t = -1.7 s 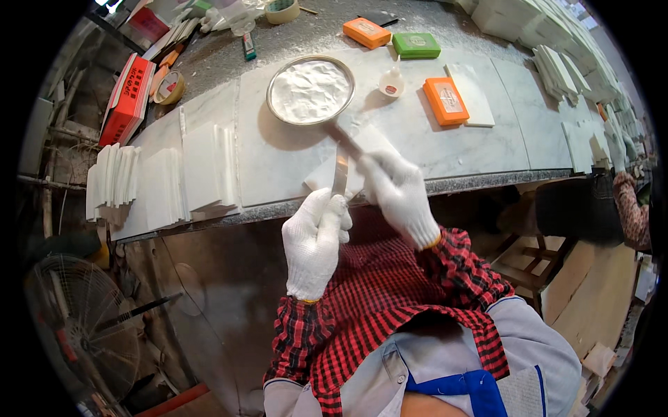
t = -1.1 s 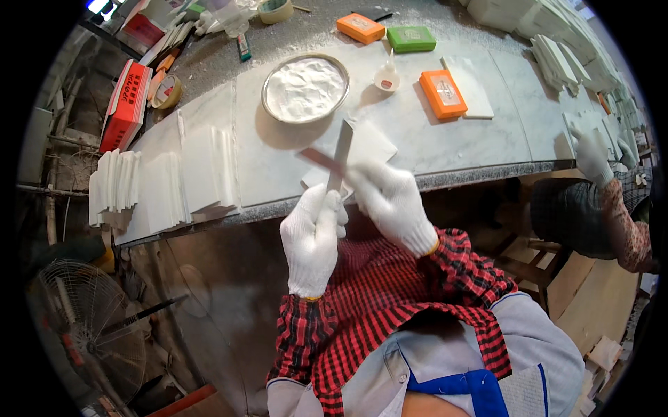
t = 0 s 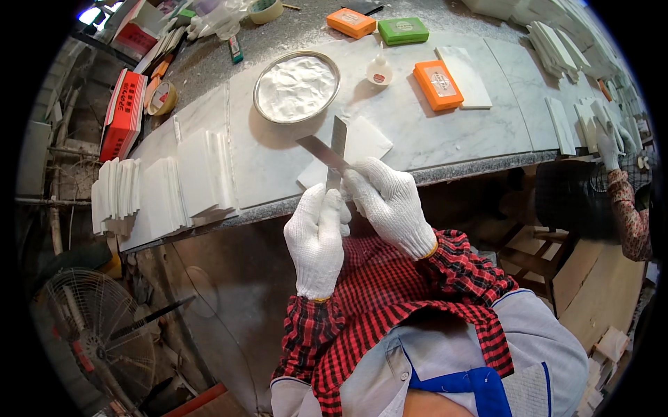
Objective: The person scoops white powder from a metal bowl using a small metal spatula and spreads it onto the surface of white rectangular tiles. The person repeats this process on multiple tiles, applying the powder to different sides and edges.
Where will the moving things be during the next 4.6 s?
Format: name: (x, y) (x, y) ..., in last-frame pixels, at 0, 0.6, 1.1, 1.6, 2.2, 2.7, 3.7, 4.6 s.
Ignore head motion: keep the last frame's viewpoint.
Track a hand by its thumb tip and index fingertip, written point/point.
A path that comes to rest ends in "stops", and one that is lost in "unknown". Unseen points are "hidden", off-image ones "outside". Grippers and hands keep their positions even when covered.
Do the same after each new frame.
flat metal blade: (327, 155) (335, 135) (338, 123) (328, 176) (345, 182) (396, 171) (356, 194) (334, 78)
flat metal blade: (337, 150) (340, 155) (335, 156) (348, 152) (359, 160) (358, 180) (361, 169) (305, 173)
left hand: (333, 193)/(341, 187) (333, 189)/(344, 188) (330, 188)/(341, 189) (339, 190)/(349, 194) (345, 198)/(351, 195) (325, 197)/(328, 177) (322, 197)/(324, 181) (310, 208)/(326, 196)
right hand: (349, 176)/(345, 175) (351, 173)/(348, 170) (365, 154)/(362, 155) (361, 181)/(359, 178) (377, 189)/(375, 190) (412, 192)/(405, 202) (389, 197)/(384, 206) (357, 70)/(353, 69)

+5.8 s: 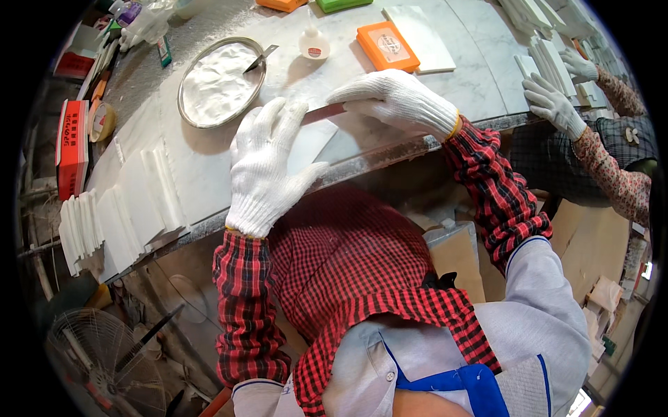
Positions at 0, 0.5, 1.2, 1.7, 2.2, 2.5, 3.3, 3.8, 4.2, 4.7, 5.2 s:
flat metal blade: (325, 113) (332, 122) (333, 124) (328, 132) (401, 135) (368, 163) (324, 120) (321, 133) (356, 110) (399, 161) (332, 114)
white rectangular tile: (306, 144) (309, 142) (312, 137) (310, 146) (256, 174) (287, 156) (303, 147) (307, 150) (305, 143) (289, 154) (315, 140)
left hand: (313, 163)/(302, 104) (320, 162)/(310, 111) (319, 161)/(313, 112) (320, 163)/(311, 114) (350, 173)/(329, 116) (373, 193)/(374, 178) (315, 163)/(300, 112) (315, 163)/(303, 118) (321, 165)/(299, 111) (398, 200)/(393, 188) (329, 181)/(313, 128)
right hand: (353, 107)/(338, 97) (364, 124)/(336, 108) (361, 130)/(340, 114) (350, 145)/(335, 119) (417, 160)/(422, 115) (392, 186)/(394, 143) (353, 122)/(332, 109) (350, 144)/(327, 120) (380, 129)/(375, 101) (414, 191)/(410, 160) (362, 115)/(346, 103)

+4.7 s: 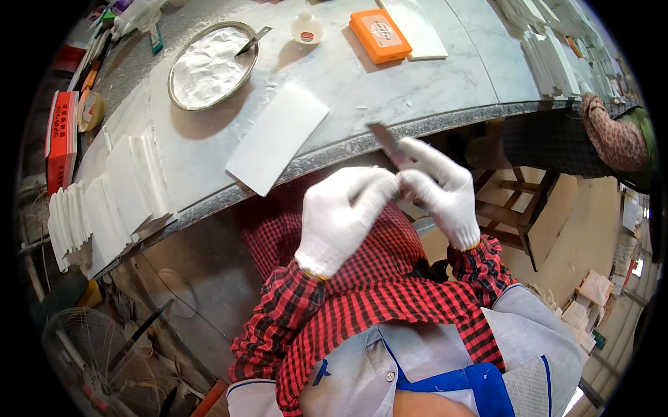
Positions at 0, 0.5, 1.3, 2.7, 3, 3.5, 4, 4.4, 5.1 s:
flat metal blade: (389, 145) (322, 98) (320, 121) (312, 121) (307, 144) (362, 117) (294, 128) (300, 134) (288, 136)
white rectangular tile: (278, 138) (304, 123) (301, 136) (288, 157) (279, 167) (283, 147) (276, 143) (275, 147) (271, 148)
left hand: (389, 183)/(384, 172) (318, 165)/(302, 110) (309, 154)/(292, 99) (296, 159)/(303, 140) (290, 161)/(293, 142) (276, 152)/(287, 129) (263, 148)/(266, 133) (265, 152)/(257, 139) (262, 150)/(257, 139)
right hand: (405, 175)/(401, 144) (352, 98)/(336, 86) (349, 130)/(336, 110) (332, 148)/(312, 132) (340, 163)/(313, 144) (389, 126)/(376, 125) (300, 112)/(298, 101) (306, 123)/(315, 110) (295, 119)/(302, 105)

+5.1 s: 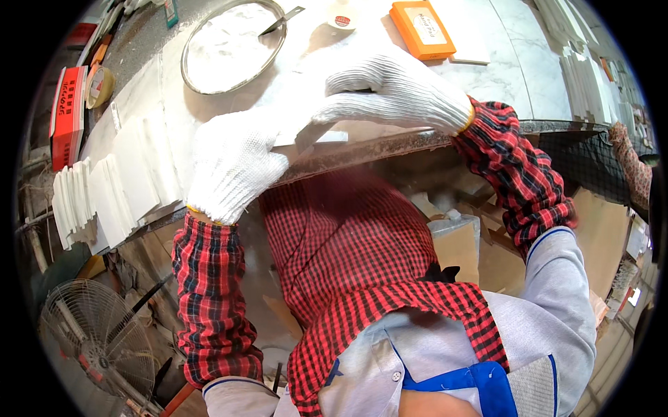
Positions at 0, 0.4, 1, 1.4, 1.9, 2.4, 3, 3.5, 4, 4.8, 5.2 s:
flat metal blade: (315, 131) (421, 158) (362, 121) (433, 117) (370, 97) (375, 99) (333, 121) (302, 192) (289, 181) (290, 83) (265, 66)
white rectangular tile: (292, 139) (303, 132) (306, 139) (297, 138) (342, 185) (342, 187) (300, 161) (285, 162) (285, 158) (279, 164) (280, 163)
left hand: (283, 141)/(279, 128) (288, 145)/(273, 138) (286, 146)/(274, 137) (294, 132)/(292, 116) (336, 183)/(339, 154) (342, 203)/(288, 125) (302, 193)/(265, 137) (285, 187)/(241, 138) (288, 187)/(237, 136) (270, 157)/(228, 111) (271, 153)/(233, 112)
right hand: (325, 114)/(332, 99) (426, 151)/(436, 136) (379, 140)/(383, 127) (444, 118)/(429, 133) (382, 115)/(361, 114) (380, 114)/(363, 119) (360, 130)/(339, 114) (335, 173)/(306, 164) (324, 175)/(297, 167) (324, 82)/(314, 75) (278, 52)/(274, 50)

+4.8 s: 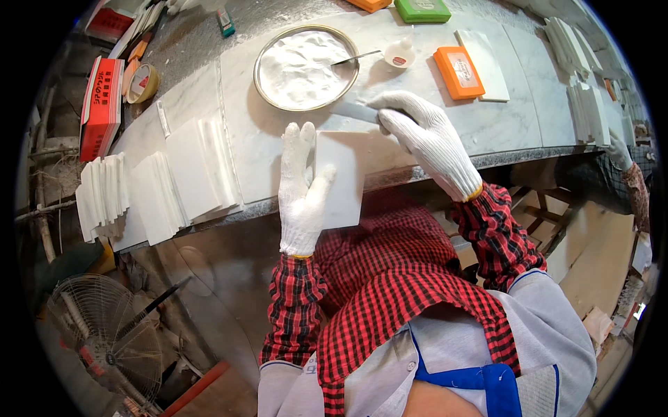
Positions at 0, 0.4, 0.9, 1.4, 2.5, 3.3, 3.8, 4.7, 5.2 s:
flat metal blade: (356, 112) (333, 92) (334, 92) (325, 121) (327, 133) (332, 92) (324, 124) (344, 92) (344, 92)
white rectangular tile: (336, 179) (338, 179) (312, 175) (318, 174) (318, 173) (316, 165) (314, 168) (319, 163) (323, 158)
left hand: (328, 173)/(292, 126) (331, 169)/(296, 128) (303, 172)/(266, 127) (306, 171)/(274, 129) (306, 176)/(271, 136) (309, 176)/(278, 134) (307, 172)/(284, 134) (309, 172)/(286, 130) (324, 176)/(286, 130)
right hand: (386, 115)/(375, 107) (348, 83)/(340, 78) (350, 83)/(341, 79) (350, 118)/(340, 107) (356, 129)/(344, 116) (353, 83)/(345, 78) (355, 121)/(342, 108) (405, 83)/(405, 62) (399, 67)/(404, 49)

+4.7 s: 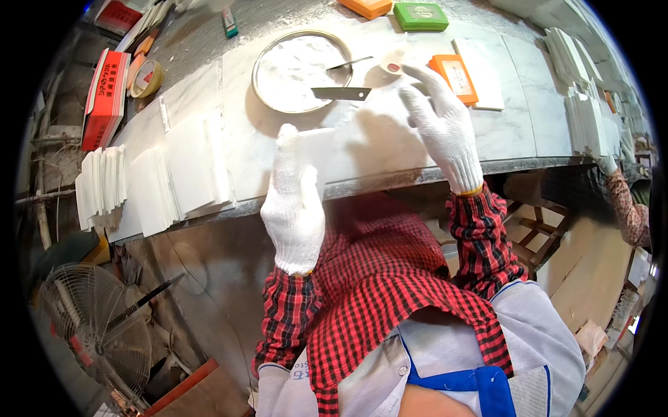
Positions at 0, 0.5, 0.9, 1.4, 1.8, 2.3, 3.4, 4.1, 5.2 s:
flat metal blade: (341, 94) (341, 94) (341, 94) (341, 94) (341, 94) (341, 94) (341, 94) (341, 94) (325, 85)
white rectangular tile: (315, 162) (320, 157) (324, 154) (323, 155) (323, 155) (323, 155) (324, 155) (328, 151) (287, 149)
small white glue bottle: (392, 64) (403, 66) (403, 151) (391, 145) (389, 143) (390, 143) (392, 142) (422, 90) (396, 73)
left hand: (305, 170)/(286, 127) (320, 175)/(286, 128) (326, 168)/(301, 115) (322, 170)/(295, 116) (320, 172)/(295, 117) (322, 171)/(295, 116) (323, 171)/(297, 118) (323, 167)/(297, 111) (276, 165)/(270, 144)
right hand: (403, 88)/(404, 68) (399, 73)/(405, 57) (406, 145)/(397, 133) (391, 126)/(380, 125) (388, 125)/(377, 125) (389, 127)/(379, 126) (391, 130)/(380, 127) (421, 92)/(414, 78) (349, 87)/(342, 83)

